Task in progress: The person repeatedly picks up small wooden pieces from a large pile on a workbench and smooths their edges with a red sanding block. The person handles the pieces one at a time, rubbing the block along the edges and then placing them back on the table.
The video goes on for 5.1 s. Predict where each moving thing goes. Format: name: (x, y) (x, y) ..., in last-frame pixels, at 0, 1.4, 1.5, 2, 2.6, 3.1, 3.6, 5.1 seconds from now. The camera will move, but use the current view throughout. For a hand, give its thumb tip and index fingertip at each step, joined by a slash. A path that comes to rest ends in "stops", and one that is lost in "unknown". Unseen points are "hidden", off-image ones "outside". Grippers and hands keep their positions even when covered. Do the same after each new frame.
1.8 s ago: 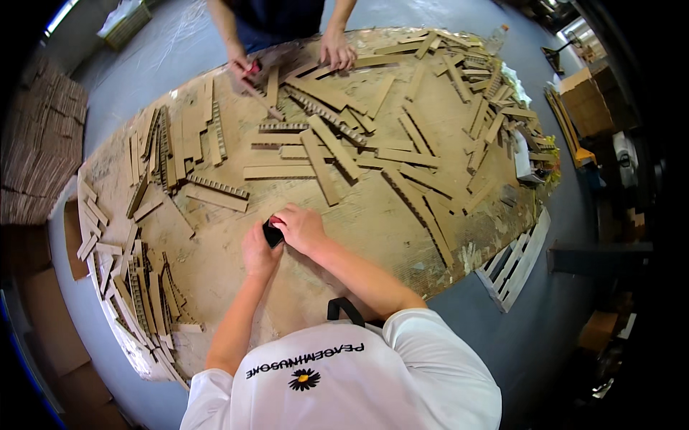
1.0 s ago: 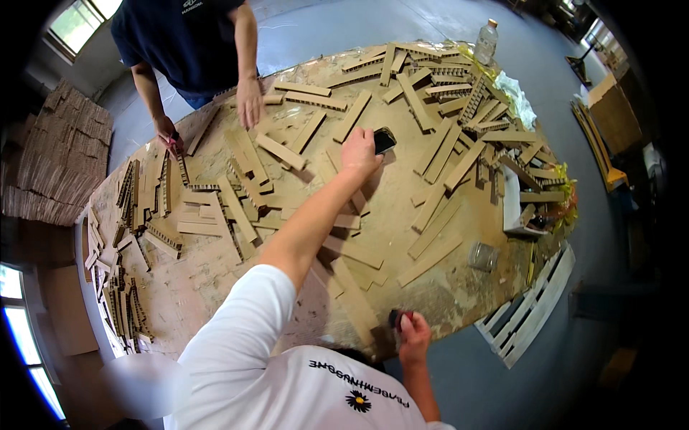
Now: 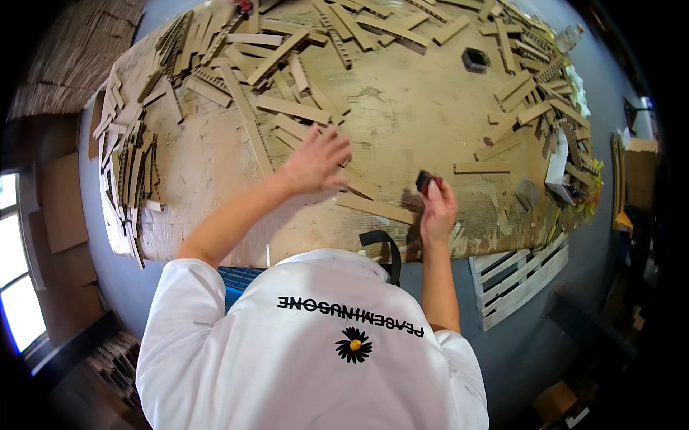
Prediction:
red sanding block: (426, 183) (381, 145) (389, 163) (317, 171) (304, 171) (305, 172) (304, 171) (323, 194)
left hand: (338, 173)/(346, 144) (339, 215)/(344, 188) (323, 204)/(322, 179) (288, 175)/(286, 163) (272, 179)/(268, 168) (282, 196)/(279, 181) (289, 195)/(288, 184) (288, 196)/(288, 184)
right hand: (431, 185)/(430, 177) (386, 147)/(387, 144) (393, 161)/(393, 157) (315, 172)/(318, 166) (304, 174)/(303, 167) (307, 173)/(304, 170) (306, 173)/(304, 169) (321, 195)/(321, 191)

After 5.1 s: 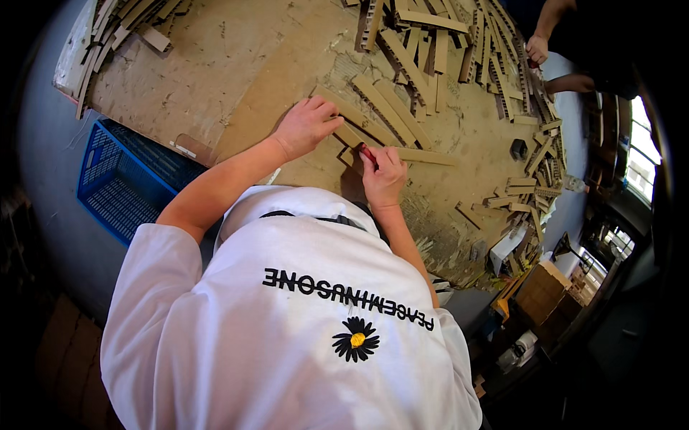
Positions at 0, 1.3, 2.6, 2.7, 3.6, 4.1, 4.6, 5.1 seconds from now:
red sanding block: (367, 155) (383, 189) (437, 163) (437, 161) (428, 156) (429, 157) (431, 146) (402, 129)
tan wooden strip: (355, 116) (355, 116) (277, 82) (261, 68) (195, 3) stops
tan wooden strip: (349, 135) (353, 141) (278, 99) (264, 84) (205, 20) stops
tan wooden strip: (352, 161) (351, 161) (280, 120) (269, 105) (232, 41) stops
tan wooden strip: (424, 157) (424, 157) (424, 157) (424, 157) (419, 155) (412, 153) (380, 150) (224, 47)
left hand: (328, 130)/(339, 122) (336, 167)/(349, 160) (251, 109)/(286, 73) (237, 95)/(271, 56) (384, 161)/(384, 146) (381, 159)/(383, 146) (359, 147)/(368, 136) (264, 41)/(276, 26)
right hand: (364, 154)/(368, 152) (380, 189)/(386, 187) (435, 165)/(438, 161) (436, 164)/(438, 159) (430, 160)/(431, 155) (433, 160)/(433, 156) (426, 148)/(430, 145) (397, 127)/(401, 125)

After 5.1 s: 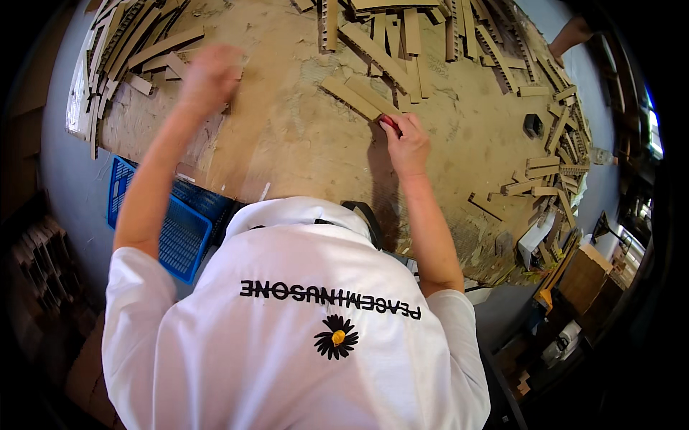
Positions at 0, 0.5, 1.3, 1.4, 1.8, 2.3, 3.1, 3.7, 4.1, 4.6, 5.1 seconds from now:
red sanding block: (389, 124) (389, 127) (425, 134) (422, 137) (410, 131) (407, 130) (404, 132) (370, 138) (368, 140) (367, 139) (433, 78)
tan wooden strip: (351, 99) (359, 106) (349, 119) (288, 106) (266, 96) stops
tan wooden strip: (374, 99) (374, 99) (374, 99) (374, 99) (381, 108) (372, 104) (349, 128) (347, 122) (346, 123) (345, 123) (329, 135)
tan wooden strip: (377, 57) (377, 57) (377, 57) (377, 57) (377, 57) (381, 59) (375, 106) (375, 106) (385, 113) (360, 108) (329, 116)
left hand: (230, 68)/(236, 51) (358, 100)/(363, 90) (314, 105)/(329, 90) (275, 93)/(298, 78) (364, 109)/(383, 96) (360, 67)/(379, 53) (333, 123)/(348, 116) (340, 119)/(355, 109) (349, 99)/(370, 92) (331, 124)/(356, 97) (308, 128)/(322, 100)
right hand: (383, 123)/(387, 120) (385, 127)/(389, 123) (422, 134)/(428, 132) (418, 136)/(424, 133) (406, 132)/(411, 129) (404, 130)/(407, 129) (396, 133)/(402, 129) (368, 141)/(372, 138) (365, 140)/(370, 139) (364, 141)/(370, 141) (428, 78)/(434, 80)

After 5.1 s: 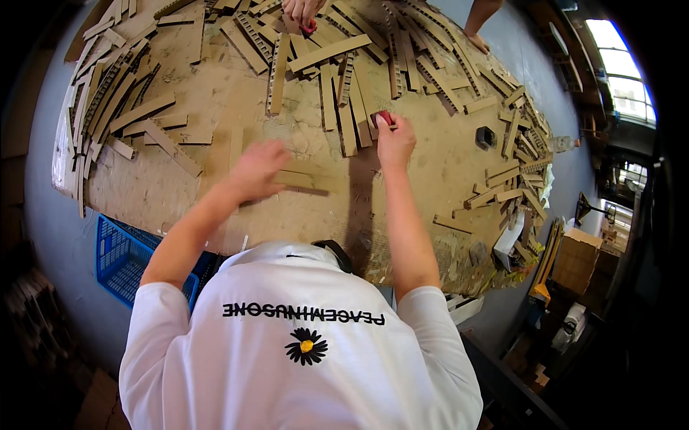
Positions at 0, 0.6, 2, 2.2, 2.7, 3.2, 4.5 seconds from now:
red sanding block: (382, 118) (377, 115) (370, 126) (368, 126) (368, 127) (368, 127) (355, 131)
tan wooden strip: (293, 169) (168, 101) stops
tan wooden strip: (346, 121) (346, 121) (308, 196) stops
tan wooden strip: (327, 97) (327, 97) (327, 97) (327, 97) (301, 109) (308, 132) (310, 149)
left hand: (276, 181)/(285, 155) (253, 125)/(252, 107) (271, 203)/(275, 190) (278, 179)/(279, 167) (300, 132)/(303, 112) (301, 136)/(306, 131) (309, 155)/(323, 143)
right hand: (378, 119)/(383, 120) (373, 114)/(379, 114) (365, 125)/(369, 126) (364, 124)/(369, 125) (362, 126)/(369, 126) (362, 125)/(369, 125) (348, 130)/(356, 131)

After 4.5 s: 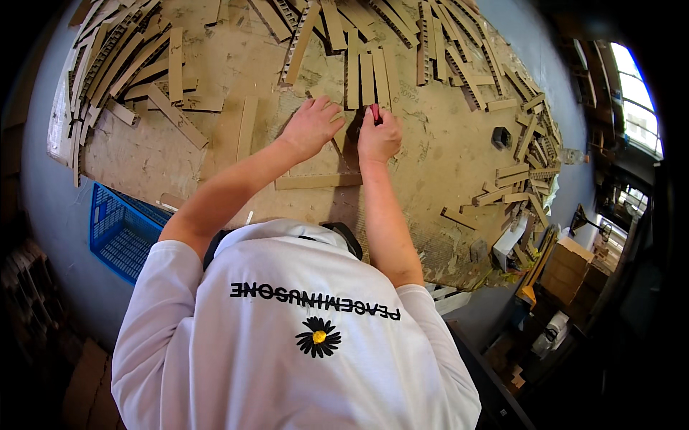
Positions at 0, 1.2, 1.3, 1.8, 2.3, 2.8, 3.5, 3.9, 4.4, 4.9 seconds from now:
red sanding block: (375, 112) (383, 120) (374, 130) (343, 138) (335, 141) (329, 139) (391, 125) (387, 101) stops
tan wooden strip: (367, 84) (367, 84) (367, 84) (367, 84) (367, 84) (367, 84) (366, 109) (367, 110) (363, 96) (363, 96)
left hand: (324, 131)/(340, 120) (317, 137)/(329, 117) (316, 136)/(327, 117) (315, 134)/(327, 119) (368, 84)/(375, 80) (368, 77)/(377, 72) (360, 78)/(360, 57) (365, 87)/(363, 68) (331, 94)/(342, 92) (341, 135)/(355, 128)
right hand: (368, 110)/(375, 112) (375, 117)/(381, 116) (369, 129)/(375, 127) (341, 139)/(345, 135) (332, 141)/(338, 139) (327, 142)/(331, 139) (381, 122)/(387, 120) (383, 99)/(389, 99) stops

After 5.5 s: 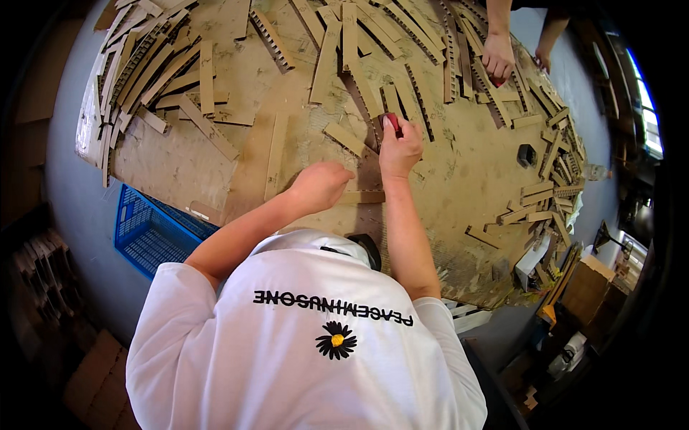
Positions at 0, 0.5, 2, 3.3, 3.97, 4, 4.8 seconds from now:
red sanding block: (390, 124) (399, 131) (385, 143) (400, 149) (366, 197) stops
tan wooden strip: (347, 198) (347, 198) (347, 198) (348, 197) (334, 188) stops
tan wooden strip: (365, 95) (377, 113) (367, 126) stops
left hand: (343, 183)/(350, 176) (364, 109)/(375, 100) (356, 124)/(358, 123) (320, 202)/(326, 190) (316, 190)/(323, 179) (316, 190)/(323, 179) (319, 195)/(327, 178)
right hand: (387, 120)/(392, 120) (394, 130)/(400, 126) (383, 145)/(387, 139) (391, 153)/(396, 149) (364, 200)/(367, 197) (364, 200)/(367, 197) (373, 198)/(375, 192)

